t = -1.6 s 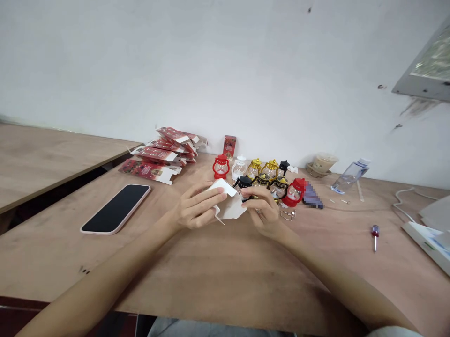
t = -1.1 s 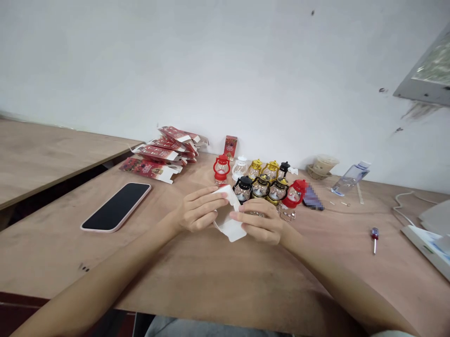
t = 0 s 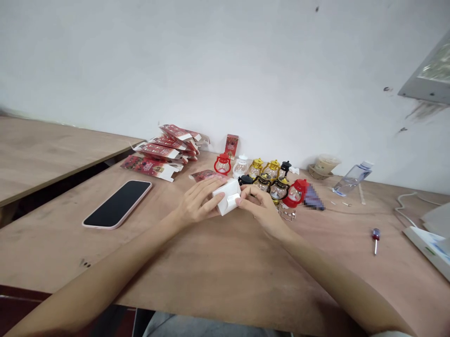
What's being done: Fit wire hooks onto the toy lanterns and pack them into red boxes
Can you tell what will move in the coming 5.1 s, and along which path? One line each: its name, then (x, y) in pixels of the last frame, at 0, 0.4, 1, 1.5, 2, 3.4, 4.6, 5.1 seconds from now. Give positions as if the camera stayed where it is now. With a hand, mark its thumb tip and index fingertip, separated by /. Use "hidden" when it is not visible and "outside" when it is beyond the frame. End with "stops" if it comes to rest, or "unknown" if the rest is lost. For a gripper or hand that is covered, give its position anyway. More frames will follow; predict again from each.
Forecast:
red printed cardboard box: (221, 192) (223, 192) (225, 194) (225, 195) (228, 194) (223, 206) (225, 201) (227, 206)
black toy lantern: (245, 182) (245, 182) (245, 182) (245, 182) (245, 182) (245, 182) (247, 192) (268, 187)
left hand: (226, 208)/(229, 199) (227, 211)/(231, 195) (227, 209)/(232, 188) (226, 205)/(230, 186) (226, 220)/(235, 215) (227, 208)/(226, 184) (229, 212)/(212, 190) unknown
right hand: (235, 200)/(243, 204) (235, 204)/(247, 211) (238, 210)/(253, 212) (234, 201)/(244, 201) (241, 187)/(235, 178) (222, 219)/(233, 180) (241, 198)/(244, 180) (278, 170)/(271, 154)

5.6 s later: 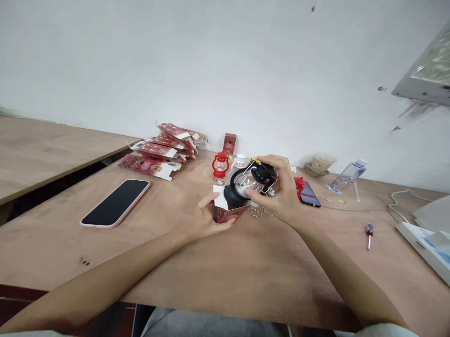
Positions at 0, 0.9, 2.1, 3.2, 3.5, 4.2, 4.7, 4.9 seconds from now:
red printed cardboard box: (226, 208) (225, 207) (234, 207) (228, 208) (228, 208) (252, 128) (246, 136) (244, 139)
black toy lantern: (248, 183) (237, 184) (235, 204) hidden hidden hidden hidden hidden
left hand: (232, 219)/(215, 195) (231, 215)/(215, 191) (232, 226)/(229, 192) (231, 218)/(219, 180) (230, 219)/(221, 182) (233, 230)/(232, 207) stops
right hand: (248, 187)/(258, 158) (238, 197)/(240, 171) (253, 187)/(239, 189) (237, 196)/(222, 185) (236, 199)/(221, 187) (256, 132)/(261, 103) unknown

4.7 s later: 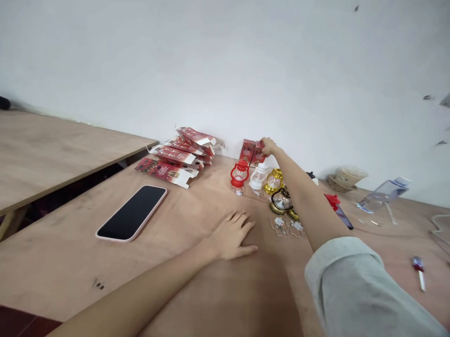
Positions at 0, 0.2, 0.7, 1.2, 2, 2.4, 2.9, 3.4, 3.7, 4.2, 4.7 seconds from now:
red printed cardboard box: (271, 143) (267, 146) (261, 152) stops
bronze toy lantern: (283, 202) (283, 202) (281, 202) (272, 194) (239, 208) (241, 209) (241, 210) (244, 214) stops
small white battery cover: (279, 222) (279, 222) (279, 222) (279, 222) (275, 218) (258, 218) stops
left hand: (256, 251)/(254, 224) (257, 250)/(254, 224) (256, 245)/(255, 224) (264, 249)/(260, 211) (254, 216)/(245, 199) (246, 214)/(246, 196) (246, 216)/(244, 200) (243, 219)/(249, 204) (243, 219)/(249, 205) (247, 220)/(251, 207) (246, 219)/(251, 206)

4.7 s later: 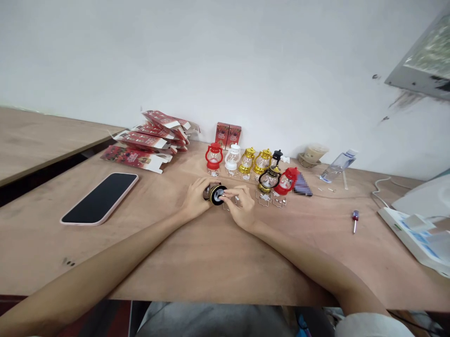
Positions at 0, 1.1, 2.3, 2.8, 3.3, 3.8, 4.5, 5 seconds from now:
bronze toy lantern: (215, 193) (212, 189) (215, 191) (220, 197) (210, 186) (215, 192) (220, 199) (221, 200)
left hand: (217, 196)/(220, 184) (213, 193)/(215, 180) (214, 196)/(218, 184) (216, 201)/(223, 188) (215, 191)/(213, 180) (214, 197)/(219, 184) (216, 202)/(224, 190) (213, 204)/(224, 191)
right hand: (223, 195)/(223, 196) (234, 194)/(231, 192) (229, 195)/(229, 196) (229, 198)/(224, 197) (232, 207)/(227, 207) (232, 206)/(228, 207) (231, 200)/(234, 201) (231, 202)/(231, 202)

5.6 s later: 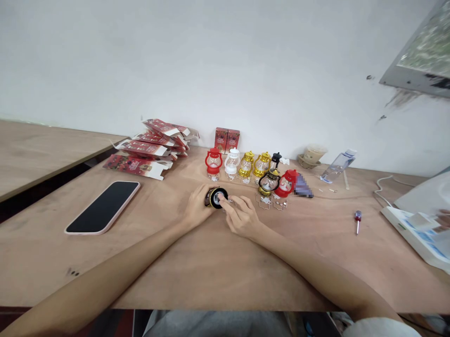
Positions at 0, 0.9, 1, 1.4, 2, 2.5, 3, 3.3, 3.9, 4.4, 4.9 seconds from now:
bronze toy lantern: (217, 198) (213, 194) (213, 194) (214, 195) (218, 200) (218, 199) (220, 202) (220, 202) (221, 206) (213, 194) (211, 191)
small white battery cover: hidden (229, 198) (229, 198) (237, 194) (227, 203) (223, 203) (224, 205) (224, 205) (219, 199) (216, 195) (213, 191)
left hand: (217, 201)/(219, 190) (216, 198)/(215, 187) (216, 199)/(216, 188) (216, 199)/(216, 188) (218, 205)/(221, 192) (216, 204)/(220, 191) (218, 207)/(223, 194) (218, 207)/(223, 194) (218, 207)/(226, 197) (212, 198)/(216, 184) (213, 195)/(213, 184)
right hand: (228, 213)/(216, 203) (231, 202)/(228, 193) (231, 202)/(227, 198) (236, 197)/(233, 191) (228, 208)/(228, 208) (227, 213)/(222, 213) (226, 212)/(224, 212) (226, 212)/(223, 212) (223, 217)/(230, 204) (243, 200)/(237, 193) (240, 202)/(234, 199)

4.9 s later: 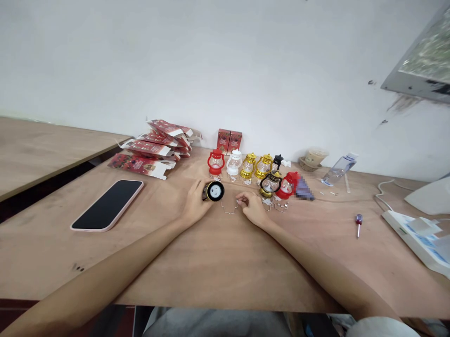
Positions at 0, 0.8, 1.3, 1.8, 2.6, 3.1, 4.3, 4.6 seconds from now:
bronze toy lantern: (214, 191) (216, 193) (217, 196) (219, 199) (224, 205) stops
small white battery cover: (215, 191) (218, 193) (218, 196) (222, 200) (228, 207) hidden (231, 207) (228, 204)
right hand: (241, 202)/(236, 200) (245, 203)/(239, 203) (243, 202)/(236, 197) (239, 202)/(234, 203) (237, 208)/(234, 205) (236, 209)/(231, 210) (231, 205)/(239, 196) (233, 203)/(238, 195)

